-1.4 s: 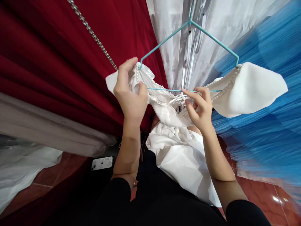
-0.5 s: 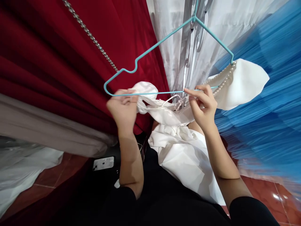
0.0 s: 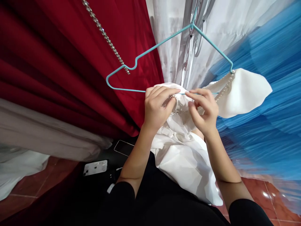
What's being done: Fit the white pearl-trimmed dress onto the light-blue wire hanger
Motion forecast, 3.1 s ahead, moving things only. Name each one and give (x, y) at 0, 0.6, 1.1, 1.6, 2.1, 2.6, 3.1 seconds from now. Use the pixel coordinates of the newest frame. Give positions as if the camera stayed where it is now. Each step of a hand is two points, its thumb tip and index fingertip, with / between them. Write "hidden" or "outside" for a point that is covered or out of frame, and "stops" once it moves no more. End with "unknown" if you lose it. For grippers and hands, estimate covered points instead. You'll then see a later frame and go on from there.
white pearl-trimmed dress: (181, 135) (183, 136) (188, 140) (181, 141) (178, 139) (182, 138) (183, 134)
light-blue wire hanger: (184, 64) (182, 64) (190, 62) (194, 63) (194, 64) (194, 62) (191, 65)
left hand: (174, 94)/(181, 91) (171, 95)/(178, 94) (179, 95)/(185, 94) (140, 103)/(140, 99) (146, 57)/(132, 55) (179, 95)/(189, 96) (176, 96)/(188, 97)
right hand: (193, 103)/(188, 93) (260, 68)/(258, 61) (210, 105)/(214, 93) (203, 97)/(196, 92) (202, 97)/(196, 94) (205, 103)/(203, 94) (272, 80)/(278, 79)

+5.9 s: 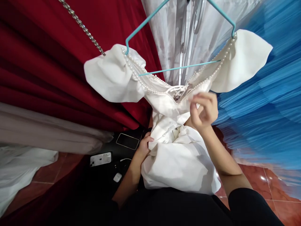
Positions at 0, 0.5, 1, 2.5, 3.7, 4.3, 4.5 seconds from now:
white pearl-trimmed dress: (175, 126) (173, 122) (174, 125) (180, 124) (178, 132) (183, 133) (182, 133)
light-blue wire hanger: (182, 30) (182, 30) (182, 30) (182, 30) (190, 44) (177, 42) (175, 44)
left hand: (154, 135)/(157, 135) (142, 132)/(147, 129) (142, 136)/(141, 134) (151, 132)/(148, 130) (140, 89)/(134, 85) (134, 79)/(129, 80) (130, 76)/(123, 76)
right hand: (190, 105)/(185, 98) (183, 131)/(185, 132) (237, 149)/(231, 146) (216, 129)/(219, 130) (183, 82)/(180, 82) (219, 62)/(236, 38) (251, 51)/(239, 43)

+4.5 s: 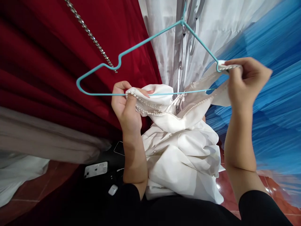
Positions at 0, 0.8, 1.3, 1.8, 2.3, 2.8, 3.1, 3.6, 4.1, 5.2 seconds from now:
white pearl-trimmed dress: (181, 137) (179, 141) (175, 139) (176, 142) (179, 137) (179, 137) (181, 137) (178, 135) (176, 133) (180, 139)
light-blue wire hanger: (173, 63) (187, 61) (188, 62) (188, 62) (180, 61) (181, 63) (184, 63) (186, 61) (187, 59) (182, 61)
left hand: (136, 88)/(130, 88) (152, 96)/(147, 94) (98, 80)/(90, 85) (157, 80)/(156, 81) (170, 94)/(182, 93) (170, 95)/(183, 94) (175, 96)/(187, 94) (169, 93)/(177, 88) (104, 71)/(113, 64) (164, 99)/(170, 94)
right hand: (234, 69)/(224, 63) (195, 94)/(188, 89) (198, 96)/(190, 90) (195, 95)/(190, 91) (251, 90)/(262, 84) (250, 67)/(247, 61) (236, 63)/(237, 52) (186, 97)/(184, 86) (191, 96)/(184, 88) (216, 76)/(232, 54)

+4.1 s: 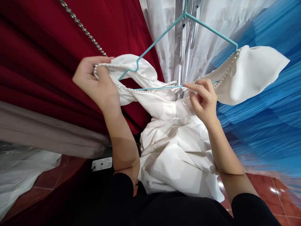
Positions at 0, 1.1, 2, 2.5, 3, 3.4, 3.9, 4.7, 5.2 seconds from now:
white pearl-trimmed dress: (176, 132) (179, 138) (180, 139) (177, 141) (171, 139) (176, 138) (179, 136) (178, 136) (176, 135)
light-blue wire hanger: (186, 54) (182, 57) (185, 55) (190, 55) (191, 56) (192, 57) (182, 59) (185, 58) (188, 57)
left hand: (104, 70)/(111, 61) (164, 97)/(170, 92) (168, 91)/(174, 89) (133, 98)/(129, 101) (139, 48)/(130, 52) (175, 94)/(188, 90) (166, 95)/(183, 92) (142, 83)/(143, 69) (108, 77)/(111, 64)
right hand: (192, 93)/(184, 86) (218, 71)/(236, 46) (208, 99)/(202, 88) (204, 90)/(195, 86) (205, 91)/(196, 87) (207, 92)/(198, 87) (288, 51)/(282, 45) (195, 94)/(190, 90) (193, 90)/(190, 88)

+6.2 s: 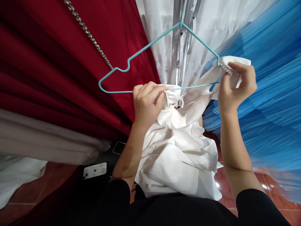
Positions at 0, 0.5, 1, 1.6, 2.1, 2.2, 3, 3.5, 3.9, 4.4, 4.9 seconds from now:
white pearl-trimmed dress: (178, 138) (177, 138) (177, 138) (181, 140) (174, 142) (174, 140) (174, 137) (175, 135) (175, 135) (174, 134) (170, 131)
light-blue wire hanger: (176, 62) (173, 60) (181, 60) (183, 61) (189, 60) (189, 58) (181, 60) (180, 60) (183, 59) stops
left hand: (164, 92)/(170, 91) (158, 91)/(164, 91) (163, 92)/(169, 92) (169, 93)/(175, 92) (129, 96)/(128, 95) (109, 80)/(106, 79) (167, 92)/(180, 93) (167, 93)/(179, 94) (170, 92)/(182, 94) (168, 92)/(176, 89) (106, 65)/(114, 63)
right hand: (229, 72)/(229, 64) (249, 63)/(244, 58) (233, 93)/(232, 87) (203, 94)/(195, 88) (208, 90)/(198, 85) (207, 90)/(197, 85) (236, 90)/(235, 84) (254, 59)/(252, 53) unknown

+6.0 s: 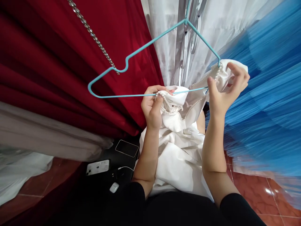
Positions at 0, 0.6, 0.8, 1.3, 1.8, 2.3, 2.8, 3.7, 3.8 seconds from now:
white pearl-trimmed dress: (179, 137) (179, 139) (179, 140) (172, 139) (168, 138) (177, 137) stops
light-blue wire hanger: (176, 63) (180, 62) (183, 63) (187, 62) (188, 61) (190, 62) (177, 62) (178, 62) (181, 60)
left hand: (162, 92)/(165, 90) (162, 91)/(162, 89) (165, 92)/(165, 89) (126, 102)/(123, 98) (120, 60)/(123, 51) (174, 92)/(176, 89) (158, 84)/(159, 91) (162, 86)/(164, 92) (163, 87)/(166, 91)
right hand: (213, 79)/(227, 69) (229, 98)/(233, 94) (199, 104)/(206, 89) (199, 99)/(197, 91) (199, 100)/(196, 92) (199, 100)/(196, 91) (237, 91)/(247, 89) (192, 96)/(185, 91) (200, 93)/(190, 89)

